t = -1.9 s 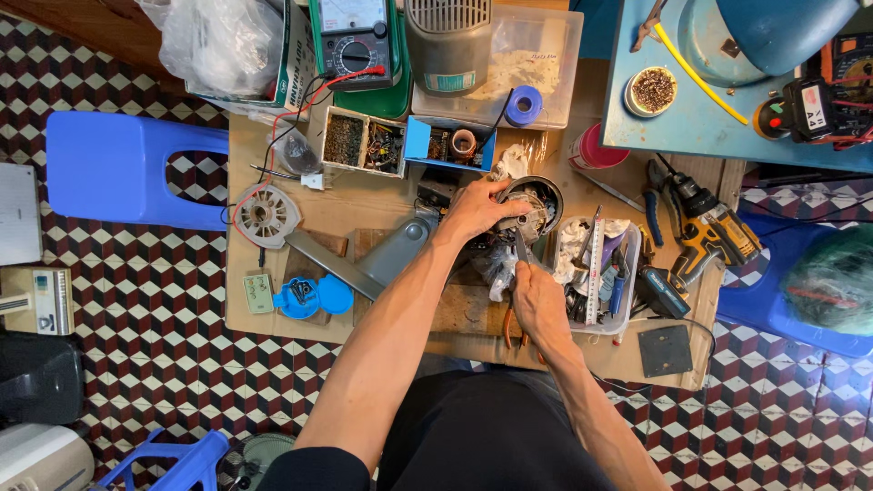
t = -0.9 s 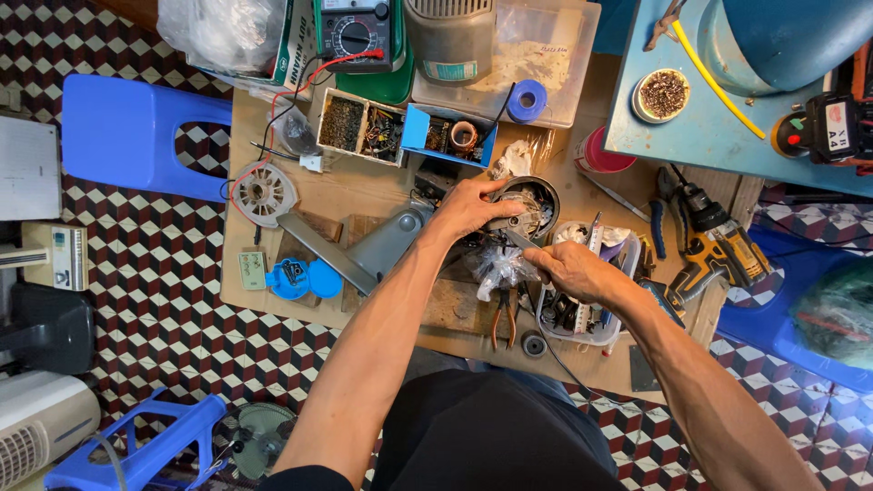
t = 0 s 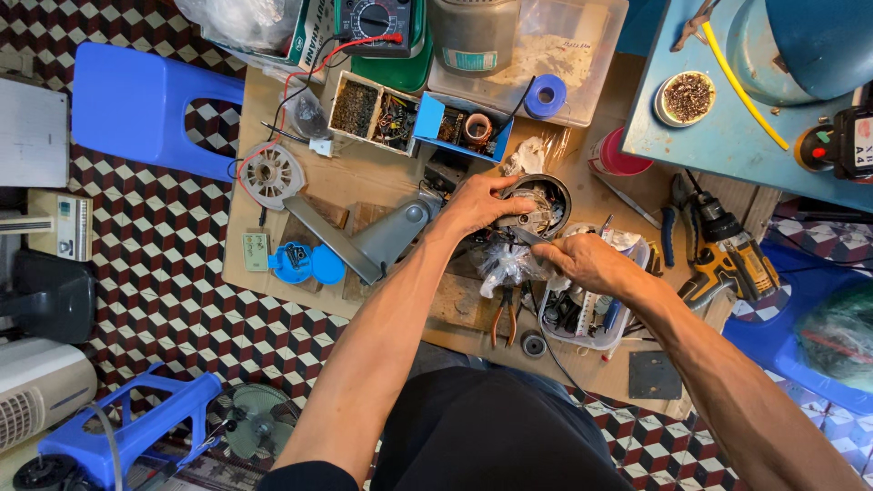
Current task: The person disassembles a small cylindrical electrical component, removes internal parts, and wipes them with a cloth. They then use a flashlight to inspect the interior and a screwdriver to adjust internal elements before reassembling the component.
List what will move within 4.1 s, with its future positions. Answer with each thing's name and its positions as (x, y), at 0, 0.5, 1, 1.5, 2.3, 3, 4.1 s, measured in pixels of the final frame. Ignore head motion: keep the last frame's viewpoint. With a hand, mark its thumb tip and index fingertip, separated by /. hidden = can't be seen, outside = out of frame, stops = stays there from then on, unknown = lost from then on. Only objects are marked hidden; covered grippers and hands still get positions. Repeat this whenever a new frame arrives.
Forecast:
orange-handled knife: (550, 250) (552, 242) (556, 245) (564, 245) (567, 253) (552, 246) (535, 266)
right hand: (536, 248)/(555, 274) (540, 243)/(564, 259) (538, 244)/(563, 265) (546, 248)/(571, 258) (549, 255)/(570, 260) (540, 242)/(555, 263) (539, 280)/(543, 281)

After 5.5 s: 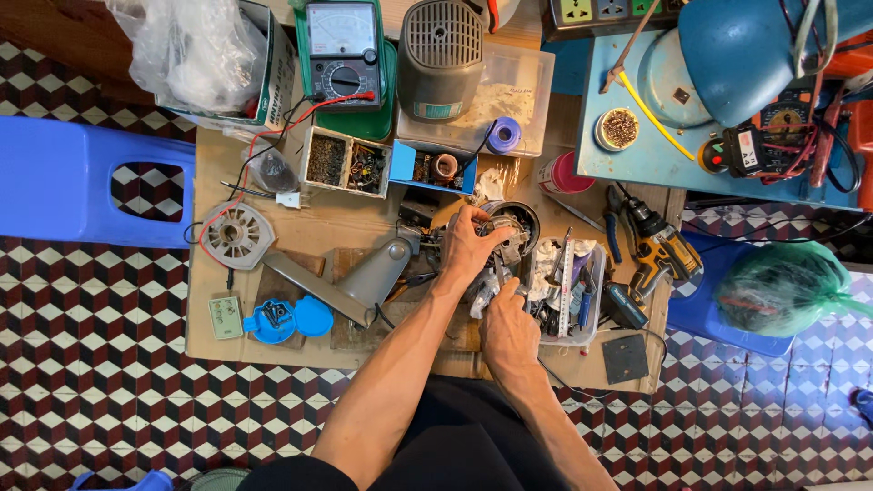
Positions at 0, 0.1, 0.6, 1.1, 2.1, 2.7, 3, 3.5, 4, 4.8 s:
orange-handled knife: (502, 282) (500, 291) (571, 292) (543, 264) (539, 240) (540, 238) (540, 242) (548, 247) (593, 298) (599, 295)
round metal motor end cap: (505, 237) (504, 239) (509, 238) (511, 242) (506, 248) (509, 243) (508, 241) (513, 240) (524, 242) (506, 243)
left hand: (511, 233)/(484, 218) (512, 233)/(483, 218) (507, 230)/(490, 218) (523, 266)/(496, 219) (526, 271)/(491, 216) (533, 256)/(475, 227) (533, 254)/(476, 227) (534, 258)/(477, 228) (543, 267)/(495, 218) (520, 262)/(486, 225)
right hand: (499, 306)/(519, 286) (500, 307)/(511, 301) (564, 293)/(562, 286) (547, 278)/(546, 260) (546, 249)/(521, 235) (551, 246)/(525, 234) (551, 252)/(527, 237) (554, 259)/(546, 237) (595, 317)/(602, 295) (543, 248)/(537, 238)

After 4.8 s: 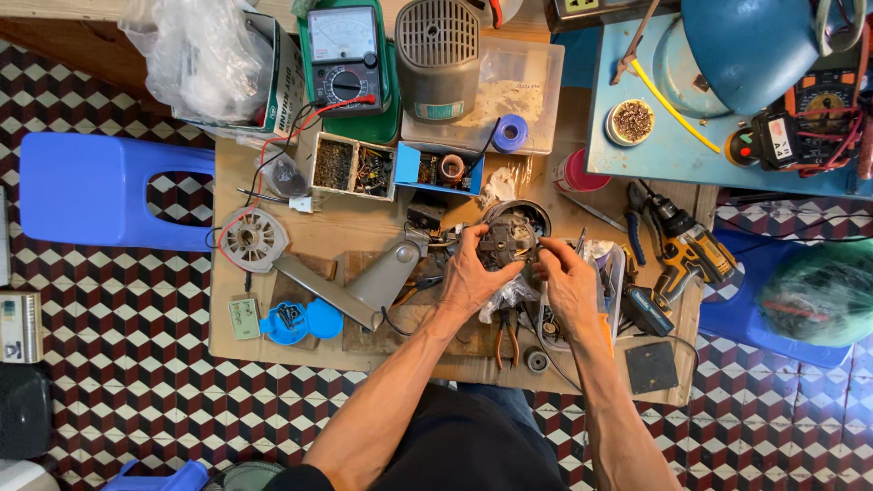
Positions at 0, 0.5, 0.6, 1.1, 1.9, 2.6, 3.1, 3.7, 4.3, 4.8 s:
round metal motor end cap: (505, 244) (498, 238) (495, 239) (488, 244) (474, 242) (474, 247) (474, 251) (470, 244) (474, 249) (487, 247)
shiny metal retainer ring: hidden hidden hidden hidden (516, 246) (571, 292) (582, 288) stops
small dark washer ring: hidden hidden hidden hidden hidden hidden hidden hidden (516, 256) (546, 267)
left hand: (519, 264)/(483, 226) (504, 255)/(478, 221) (500, 256)/(477, 222) (491, 260)/(477, 220) (460, 247)/(459, 227) (461, 253)/(458, 234) (463, 256)/(463, 236) (461, 255)/(460, 235) (462, 254)/(459, 236) (475, 261)/(473, 239)
right hand: (544, 250)/(540, 239) (525, 238)/(519, 225) (518, 239)/(512, 225) (500, 242)/(497, 238) (532, 246)/(523, 250) (585, 297)/(582, 293) (521, 270)/(523, 265) (477, 256)/(481, 247) (530, 262)/(524, 262) (557, 274)/(552, 275)

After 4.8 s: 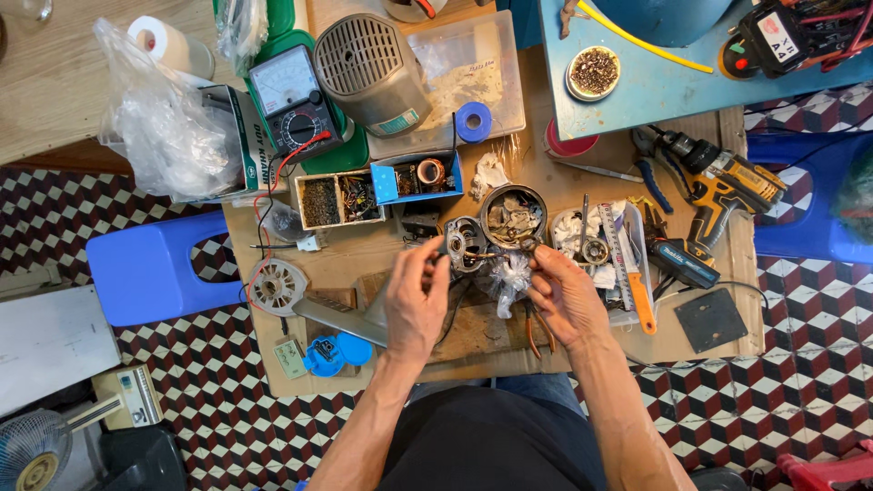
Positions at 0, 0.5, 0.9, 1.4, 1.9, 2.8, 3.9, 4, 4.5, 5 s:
small dark washer ring: (531, 248) (584, 265) (600, 280) (630, 306) (624, 333) (653, 355) (661, 337) (653, 330) (610, 297) (582, 292)
small metal bushing: hidden hidden hidden hidden (544, 308) (562, 337) (656, 344) (659, 336) (645, 292) (630, 300)
left hand: (445, 265)/(437, 244) (508, 237)/(509, 238) (512, 229)/(509, 231) (538, 247)/(529, 232) (534, 321)/(536, 295) (537, 343)/(561, 334) (650, 355)/(647, 337) (649, 351)/(640, 336) (613, 310)/(603, 299) (569, 304)/(573, 304)
right hand: (543, 254)/(540, 255) (601, 279)/(596, 279) (615, 295)/(610, 293) (642, 325)/(639, 315) (641, 357)/(638, 345) (677, 372)/(665, 362) (685, 335)/(669, 325) (676, 328)/(657, 315) (669, 299)/(650, 291) (652, 306)/(634, 297)

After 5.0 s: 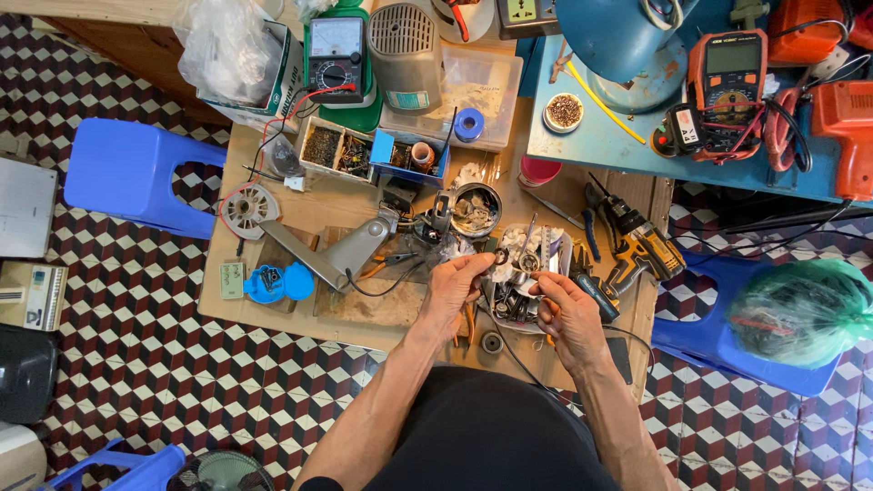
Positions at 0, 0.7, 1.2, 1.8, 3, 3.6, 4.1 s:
small dark washer ring: (501, 255) (436, 249) (376, 243) (371, 205) (541, 239) (548, 248) hidden
stained white cloth: (471, 173) (471, 173) (471, 173) (461, 163) (548, 236) (579, 260) (564, 259)
left hand: (488, 259)/(492, 265) (422, 256)/(426, 261) (368, 251)/(373, 255) (359, 209)/(366, 217) (528, 242)/(531, 247) (550, 257)/(553, 243) (540, 258)/(541, 265)
right hand: (547, 282)/(538, 277) (521, 271)/(514, 265) (505, 233)/(504, 228) (464, 163)/(465, 166) (578, 240)/(573, 224) (592, 263)/(583, 253) (574, 256)/(569, 247)

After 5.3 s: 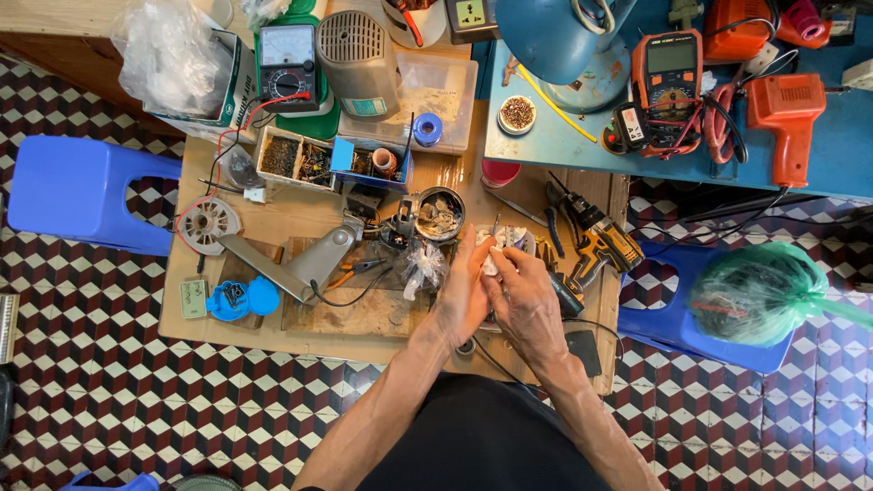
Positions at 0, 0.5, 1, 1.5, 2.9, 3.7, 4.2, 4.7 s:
small metal bushing: hidden (528, 247) (509, 246) (488, 244) (465, 190) (464, 173) (461, 175) hidden
stained white cloth: (491, 259) (531, 244) (523, 251) (483, 248) (458, 199) (453, 193) (451, 183) (451, 186)
left hand: (464, 233)/(501, 240) (513, 251)/(523, 230) (507, 238)/(519, 235) (482, 241)/(502, 232) (455, 175)/(469, 174) (450, 174)/(455, 167) (440, 168)/(451, 172) (436, 163)/(446, 162)
right hand: (496, 276)/(499, 252) (542, 246)/(533, 240) (568, 268)/(566, 257) (498, 253)/(502, 241) (478, 194)/(473, 189) (472, 182)/(463, 186) (463, 179)/(470, 170) (473, 184)/(475, 178)

